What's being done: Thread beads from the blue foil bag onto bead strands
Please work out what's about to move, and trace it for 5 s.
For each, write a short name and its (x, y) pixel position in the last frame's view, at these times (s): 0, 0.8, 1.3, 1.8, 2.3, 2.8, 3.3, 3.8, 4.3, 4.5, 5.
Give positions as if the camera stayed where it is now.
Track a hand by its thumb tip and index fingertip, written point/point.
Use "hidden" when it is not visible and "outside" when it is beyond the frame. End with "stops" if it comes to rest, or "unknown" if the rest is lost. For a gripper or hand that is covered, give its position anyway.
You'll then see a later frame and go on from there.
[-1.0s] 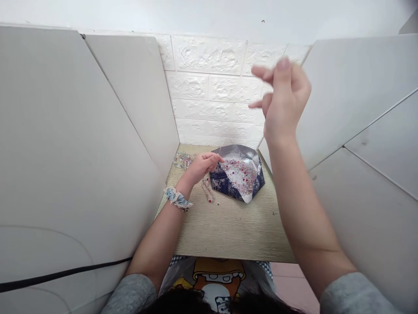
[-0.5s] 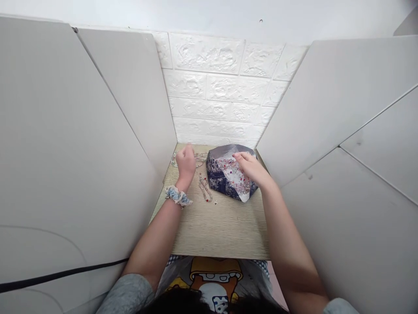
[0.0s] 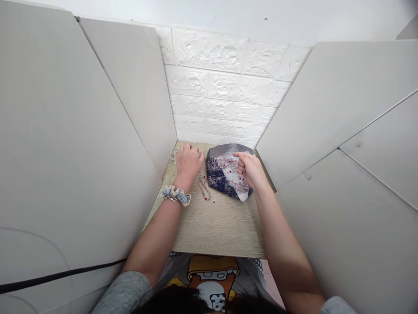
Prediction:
thin beading thread with beads: (203, 156) (218, 158) (221, 161) (210, 155) (198, 149) (201, 150) (204, 151) (208, 152) (213, 154) (214, 155) (219, 158)
left hand: (204, 153)/(200, 154) (222, 152)/(223, 166) (224, 159)/(218, 166) unknown
right hand: (239, 154)/(234, 155) (218, 160)/(213, 156) (223, 162)/(219, 159) (237, 163)/(234, 164) (224, 175)/(219, 176) (230, 168)/(231, 164) (223, 174)/(215, 173) (237, 168)/(232, 165) (230, 166)/(224, 165) (229, 166)/(225, 166) (228, 167)/(227, 169)

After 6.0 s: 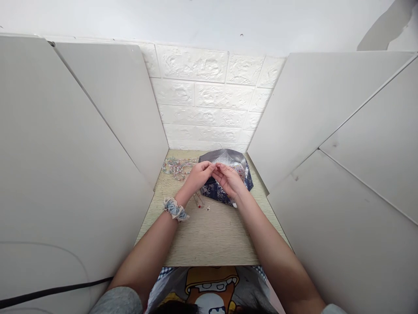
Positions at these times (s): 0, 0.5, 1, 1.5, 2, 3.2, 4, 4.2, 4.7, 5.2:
left hand: (216, 165)/(215, 174) (216, 166)/(216, 173) (216, 166)/(216, 172) (217, 165)/(217, 172) (216, 165)/(216, 172) (217, 163)/(218, 172) (212, 162)/(213, 166) (213, 163)/(213, 166) (214, 163)/(214, 167) (216, 165)/(216, 169)
right hand: (220, 165)/(218, 165) (221, 166)/(221, 165) (220, 166)/(221, 164) (220, 166)/(221, 165) (220, 166)/(221, 165) (218, 169)/(218, 169) (219, 175)/(216, 175) (216, 174)/(214, 175) (216, 174)/(213, 175) (219, 164)/(217, 167)

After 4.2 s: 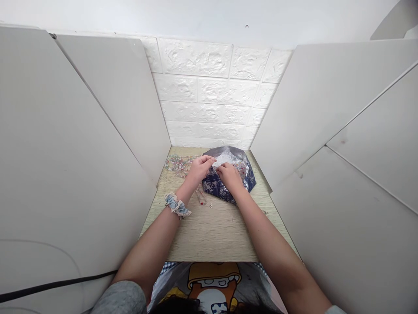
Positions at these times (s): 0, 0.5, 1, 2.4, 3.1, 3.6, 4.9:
left hand: (216, 160)/(216, 163) (217, 160)/(217, 164) (219, 162)/(219, 166) (219, 165)/(218, 170) stops
right hand: (219, 171)/(217, 172) (218, 171)/(215, 172) (221, 161)/(220, 164) (220, 164)/(219, 164) (219, 166)/(219, 166) (226, 161)/(225, 161) (222, 165)/(221, 167)

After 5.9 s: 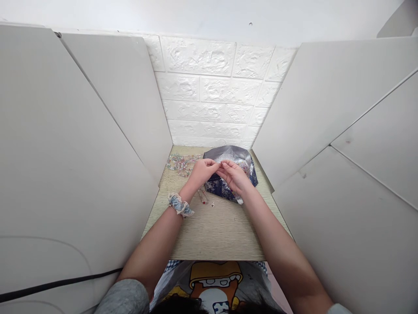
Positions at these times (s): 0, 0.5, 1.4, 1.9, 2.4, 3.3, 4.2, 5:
left hand: (220, 165)/(220, 170) (218, 167)/(219, 171) (219, 165)/(219, 171) (219, 165)/(219, 171) (219, 166)/(220, 171) (222, 160)/(225, 163) (200, 155)/(201, 162) (223, 162)/(224, 166)
right hand: (223, 163)/(223, 164) (222, 165)/(222, 164) (222, 165)/(223, 164) (222, 165)/(223, 163) (221, 165)/(222, 164) (222, 166)/(221, 166) (278, 156)/(273, 155) (224, 164)/(222, 166)

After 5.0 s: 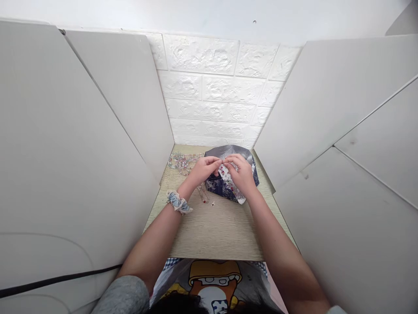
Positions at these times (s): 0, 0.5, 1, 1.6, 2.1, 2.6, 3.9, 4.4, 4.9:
right hand: (225, 163)/(223, 165) (229, 171)/(225, 172) (225, 173)/(222, 174) (225, 165)/(223, 166) (225, 163)/(226, 163) (224, 164)/(226, 163) (222, 168)/(224, 169) (231, 164)/(229, 166) (231, 172)/(229, 172)

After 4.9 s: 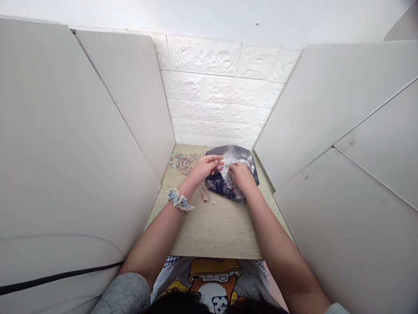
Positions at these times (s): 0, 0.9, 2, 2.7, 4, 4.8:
left hand: (220, 162)/(223, 159) (217, 165)/(221, 166) (221, 167)/(227, 162) (222, 161)/(222, 167) (226, 164)/(226, 168) (225, 165)/(224, 170)
right hand: (231, 172)/(229, 172) (233, 158)/(233, 161) (232, 159)/(231, 163) (229, 160)/(229, 161) (225, 165)/(226, 163) (225, 166)/(225, 164)

